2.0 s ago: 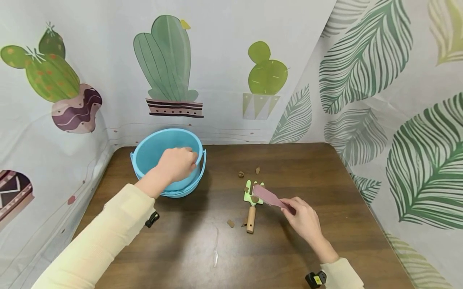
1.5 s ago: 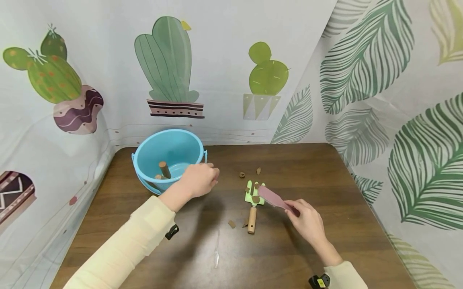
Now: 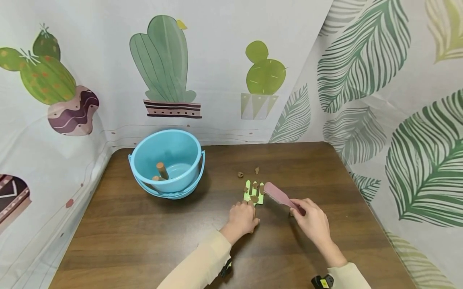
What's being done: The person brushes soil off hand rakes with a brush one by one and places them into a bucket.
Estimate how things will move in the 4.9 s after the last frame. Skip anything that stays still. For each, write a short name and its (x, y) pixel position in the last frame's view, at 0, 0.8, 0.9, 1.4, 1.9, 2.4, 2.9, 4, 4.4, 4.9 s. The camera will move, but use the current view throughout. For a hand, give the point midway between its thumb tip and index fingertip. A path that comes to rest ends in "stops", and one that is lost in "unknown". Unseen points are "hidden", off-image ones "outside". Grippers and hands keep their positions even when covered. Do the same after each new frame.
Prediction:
green hand rake with wooden handle: (252, 205) (255, 205) (255, 204) (249, 200) (245, 199) (245, 198) (243, 197) (231, 200) (226, 202) (223, 203)
pink brush: (284, 198) (283, 199) (283, 199) (283, 200) (282, 201) (282, 200) (282, 201) (275, 200) (267, 202) (253, 201)
left hand: (256, 216) (255, 216) (254, 214) (246, 206) (242, 204) (240, 202) (236, 204) (222, 205) (217, 208) (212, 210)
right hand: (294, 206) (294, 208) (294, 208) (294, 208) (292, 209) (293, 208) (292, 208) (286, 208) (277, 209) (264, 207)

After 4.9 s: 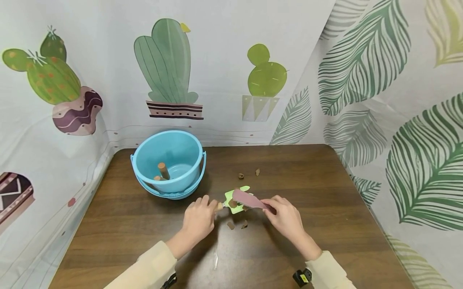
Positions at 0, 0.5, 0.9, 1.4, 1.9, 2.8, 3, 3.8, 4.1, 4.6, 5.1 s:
green hand rake with wooden handle: (224, 204) (222, 204) (222, 203) (221, 198) (220, 197) (216, 195) (216, 195) (220, 200) (219, 201) (217, 201) (212, 201)
pink brush: (254, 201) (246, 199) (245, 197) (244, 196) (245, 199) (253, 204) (253, 203) (246, 197) (249, 199) (257, 198) (263, 199)
left hand: (213, 210) (213, 209) (214, 209) (212, 204) (212, 203) (207, 202) (208, 202) (211, 208) (210, 208) (208, 207) (204, 207)
right hand: (265, 208) (257, 205) (256, 203) (256, 203) (256, 206) (264, 211) (265, 210) (258, 202) (261, 204) (268, 204) (274, 205)

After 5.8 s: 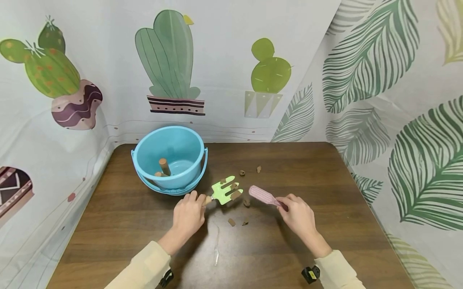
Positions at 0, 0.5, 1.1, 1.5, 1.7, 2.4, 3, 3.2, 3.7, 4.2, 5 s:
pink brush: (268, 198) (256, 200) (247, 202) (251, 201) (253, 201) (258, 201) (262, 201) (261, 201) (251, 202) (256, 201) (264, 202)
right hand: (280, 205) (267, 206) (259, 206) (263, 205) (265, 206) (269, 205) (273, 206) (272, 206) (263, 206) (268, 206) (276, 207)

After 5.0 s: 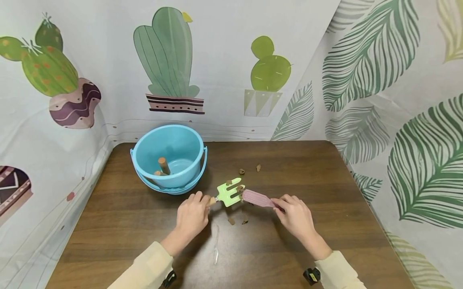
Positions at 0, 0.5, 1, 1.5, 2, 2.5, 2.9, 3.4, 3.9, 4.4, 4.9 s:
pink brush: (263, 201) (259, 198) (254, 201) (259, 200) (262, 200) (267, 199) (267, 197) (256, 201) (259, 200) (263, 199) (268, 199)
right hand: (275, 206) (270, 204) (265, 206) (271, 205) (274, 206) (278, 205) (278, 203) (267, 205) (271, 205) (275, 204) (280, 205)

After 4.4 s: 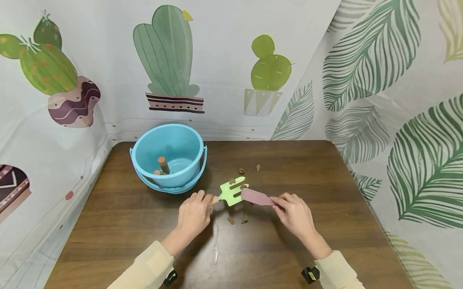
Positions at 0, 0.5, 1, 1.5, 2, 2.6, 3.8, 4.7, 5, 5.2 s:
pink brush: (263, 199) (268, 199) (262, 199) (261, 200) (264, 199) (266, 200) (254, 199) (270, 198) (273, 196) (270, 194)
right hand: (275, 204) (280, 205) (273, 205) (273, 205) (276, 204) (279, 205) (267, 203) (283, 203) stops

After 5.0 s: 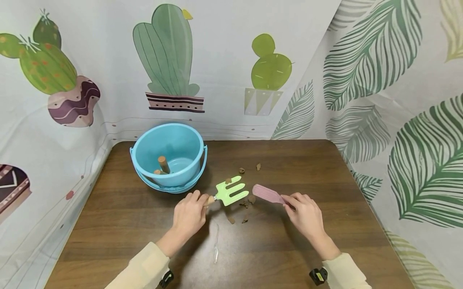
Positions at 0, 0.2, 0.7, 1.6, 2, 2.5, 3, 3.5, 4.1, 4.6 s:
green hand rake with wooden handle: (214, 197) (216, 199) (223, 204) (224, 206) (222, 206) (219, 206) (217, 206) (216, 206) (220, 201) (219, 200)
pink brush: (273, 196) (271, 193) (257, 194) (252, 194) (254, 194) (263, 193) (270, 192) (271, 192) (273, 189) (273, 188)
left hand: (207, 203) (208, 204) (215, 207) (216, 208) (214, 208) (210, 209) (209, 209) (208, 210) (218, 207) (217, 208)
right hand: (286, 202) (283, 199) (269, 198) (264, 198) (266, 199) (275, 198) (282, 198) stops

